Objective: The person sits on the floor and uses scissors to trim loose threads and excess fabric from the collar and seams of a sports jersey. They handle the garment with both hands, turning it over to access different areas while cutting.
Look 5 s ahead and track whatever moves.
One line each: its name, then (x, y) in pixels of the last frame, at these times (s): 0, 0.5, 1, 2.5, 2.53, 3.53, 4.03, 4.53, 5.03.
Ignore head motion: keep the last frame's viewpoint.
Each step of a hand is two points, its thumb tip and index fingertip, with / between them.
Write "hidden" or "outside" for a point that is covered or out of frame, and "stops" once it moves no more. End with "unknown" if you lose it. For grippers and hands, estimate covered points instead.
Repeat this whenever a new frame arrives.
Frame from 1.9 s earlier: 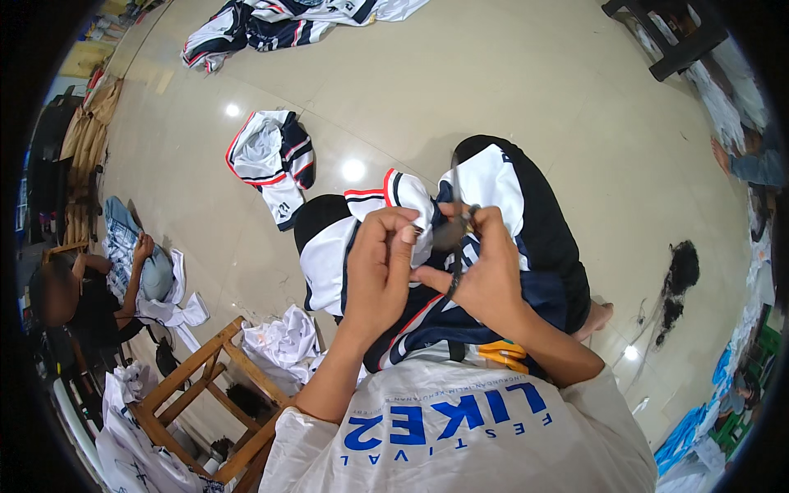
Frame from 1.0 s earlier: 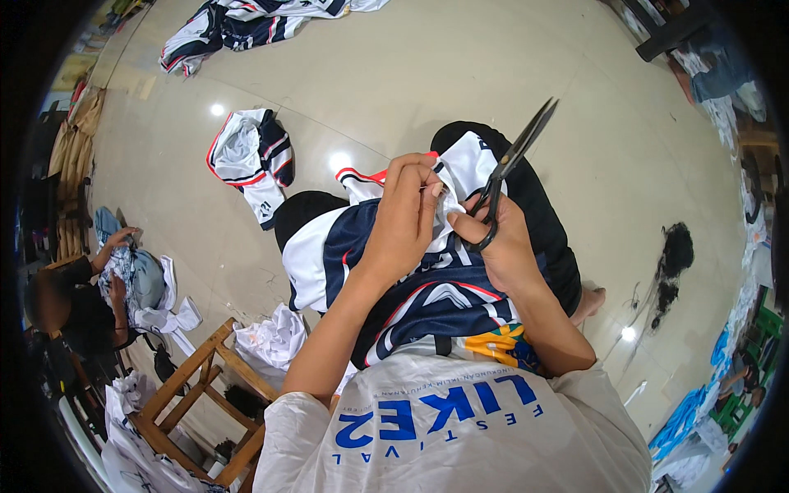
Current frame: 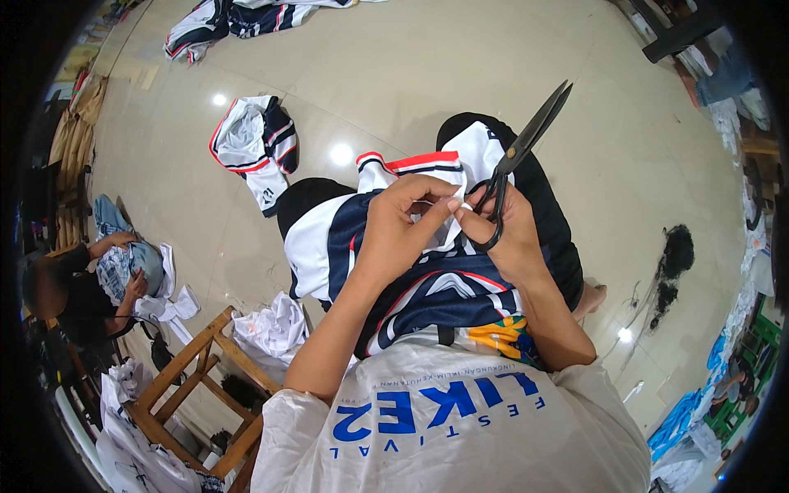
large black tailor scissors: (509, 160) (511, 157) (537, 173) (477, 268) (477, 268) (559, 201) (435, 126) (540, 151) (550, 158)
navy and white jersey with red-trimmed collar: (429, 256) (437, 254) (432, 254) (434, 255) (434, 255) (419, 253) (411, 252) (422, 253) (418, 243)
left hand: (453, 203)/(451, 189) (453, 203)/(449, 194) (449, 188)/(445, 184) (449, 183)/(444, 181) (449, 182)/(443, 181) (254, 252)/(268, 261) (295, 248)/(287, 236) (396, 160)/(358, 157) (291, 198)/(307, 181)
right hand: (461, 209)/(474, 205) (462, 208)/(474, 204) (485, 200)/(493, 205) (491, 308)/(488, 334) (491, 309)/(488, 334) (532, 246)/(531, 259) (445, 172)/(475, 172) (483, 206)/(498, 195) (499, 195)/(500, 180)

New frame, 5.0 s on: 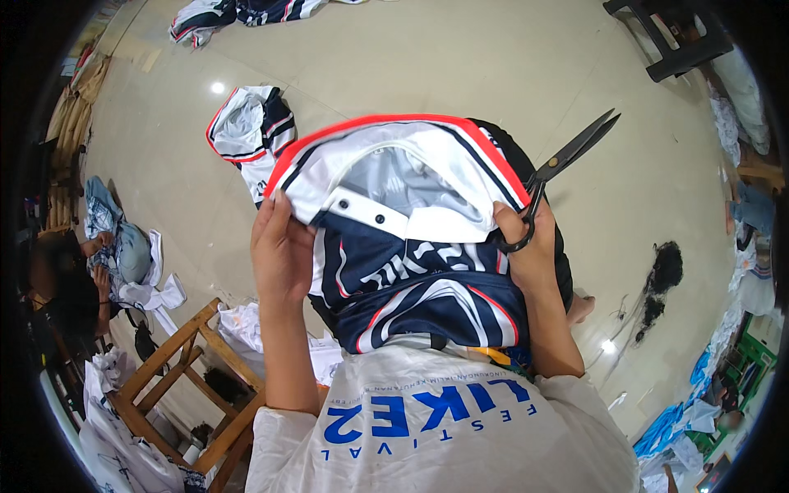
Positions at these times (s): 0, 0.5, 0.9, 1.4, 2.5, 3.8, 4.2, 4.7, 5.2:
large black tailor scissors: (549, 169) (514, 162) (495, 163) (504, 173) (475, 215) (440, 286) (439, 308) (433, 306) (444, 303)
navy and white jersey with red-trimmed collar: (413, 246) (403, 268) (409, 270) (410, 264) (399, 265) (400, 261) stops
left hand: (286, 195)/(303, 178) (332, 250)/(304, 229) (392, 245)/(388, 223) (381, 229)/(389, 198) (378, 233)/(379, 226) (375, 232)/(375, 232) stops
right hand: (496, 202)/(497, 188) (471, 214)/(481, 213) (458, 216)/(463, 216) (443, 234)/(466, 212) (413, 275)/(428, 261) (485, 319)/(471, 345) (477, 338)/(476, 363) (464, 341)/(471, 362) (475, 339)/(481, 357)

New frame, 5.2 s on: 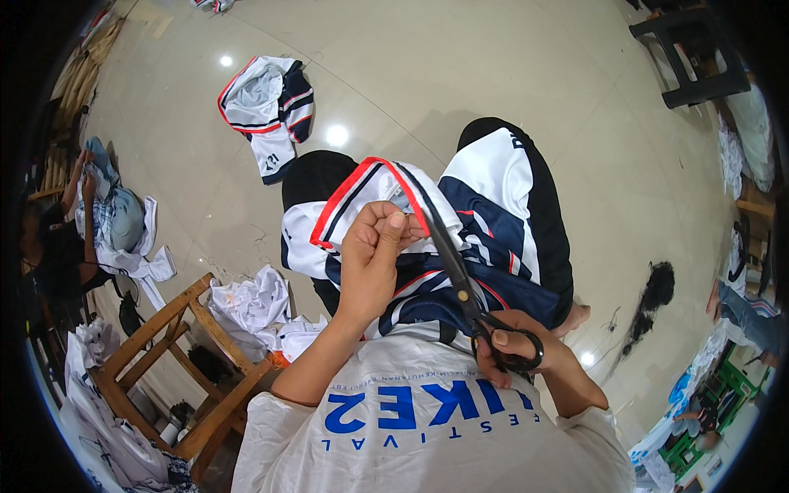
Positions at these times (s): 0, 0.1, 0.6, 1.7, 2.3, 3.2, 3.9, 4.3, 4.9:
large black tailor scissors: (464, 296) (488, 273) (489, 167) (524, 161) (535, 164) (549, 162) (544, 160) (555, 170) (544, 169)
navy and white jersey with red-trimmed collar: (427, 246) (431, 249) (421, 248) (425, 258) (420, 258) (421, 254) (414, 257) stops
left hand: (397, 213)/(406, 217) (400, 214)/(410, 217) (349, 236)/(361, 234) (433, 210)/(434, 215) (360, 195)/(388, 210) (396, 191)/(396, 164) (357, 260)/(349, 225) (357, 251)/(355, 229) (365, 244)/(363, 237)
right hand: (494, 333)/(493, 352) (506, 324)/(505, 333) (453, 211)/(476, 209) (482, 204)/(483, 199) (492, 203)/(495, 203) (515, 198)/(517, 198) (508, 171)/(509, 183) (518, 177)/(515, 186) (508, 188)/(505, 197)

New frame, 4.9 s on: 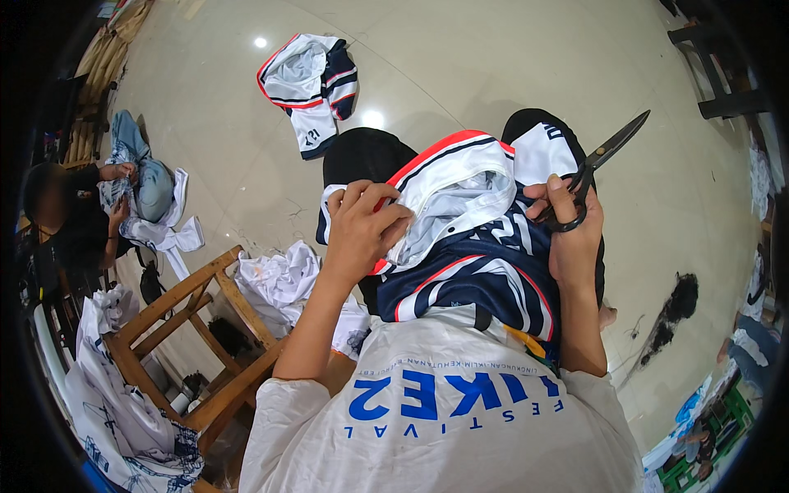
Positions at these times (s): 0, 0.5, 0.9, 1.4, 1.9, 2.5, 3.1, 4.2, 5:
large black tailor scissors: (590, 164) (487, 226) (447, 261) (445, 261) (486, 226) (462, 225) (477, 216) (490, 181) (490, 182)
navy and white jersey with red-trimmed collar: (459, 242) (460, 239) (462, 235) (463, 236) (457, 237) (453, 238) (454, 236) (467, 228) (466, 225)
left hand: (407, 224)/(405, 216) (399, 204)/(394, 199) (399, 199)/(395, 196) (402, 202)/(397, 199) (284, 209)/(292, 215) (407, 264)/(399, 246) (385, 248)/(381, 247) (421, 260)/(419, 244) (427, 246)/(429, 227)
right hand: (556, 179)/(551, 188) (509, 263)/(497, 289) (480, 278)/(480, 321) (475, 280)/(477, 320) (514, 253)/(500, 294) (485, 258)/(481, 297) (496, 251)/(493, 293) (452, 237)/(466, 235) (449, 241)/(464, 236)

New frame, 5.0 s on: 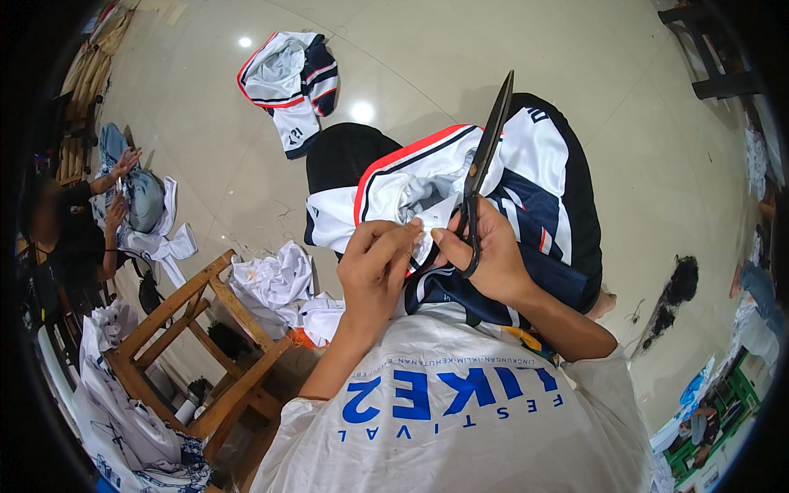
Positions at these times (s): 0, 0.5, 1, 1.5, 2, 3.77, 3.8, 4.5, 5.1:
large black tailor scissors: (476, 173) (468, 177) (469, 172) (470, 171) (472, 166) (484, 300) (483, 300) (475, 298) (503, 254)
left hand: (413, 243)/(414, 223) (415, 239)/(415, 231) (407, 227)/(411, 227) (415, 235)/(415, 227) (406, 229)/(413, 236) (403, 230)/(407, 232) (403, 230)/(407, 233) (406, 232)/(408, 234) (392, 234)/(401, 237)
right hand: (436, 236)/(452, 230) (433, 239)/(453, 236) (434, 235)/(451, 232) (436, 234)/(450, 229) (437, 230)/(449, 227) (515, 332)/(524, 356) (513, 333)/(524, 356) (502, 330)/(515, 353) (515, 305)/(523, 325)

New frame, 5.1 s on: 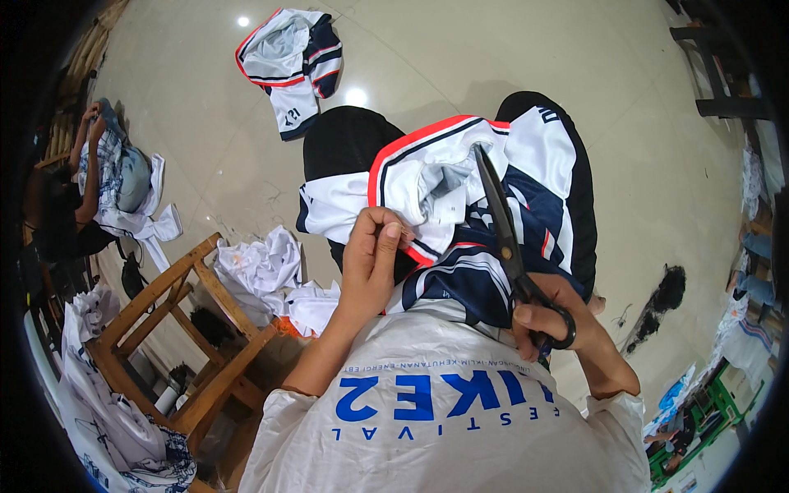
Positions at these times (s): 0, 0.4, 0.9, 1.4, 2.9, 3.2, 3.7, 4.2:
large black tailor scissors: (508, 253) (510, 174) (480, 154) (477, 155) (490, 154) (464, 183) (488, 150) (502, 170)
left hand: (393, 225)/(401, 228) (274, 227)/(288, 239) (407, 229)/(394, 205) (417, 219)/(417, 215) (404, 230)/(404, 260) (371, 211)/(376, 190) (341, 236)/(325, 199) (402, 245)/(402, 224)
right hand: (519, 305)/(523, 326) (483, 216)/(493, 227) (448, 215)/(465, 211) (444, 218)/(464, 214) (447, 220)/(464, 213) (442, 253)/(456, 238) (451, 209)/(496, 203) (467, 222)/(493, 221)

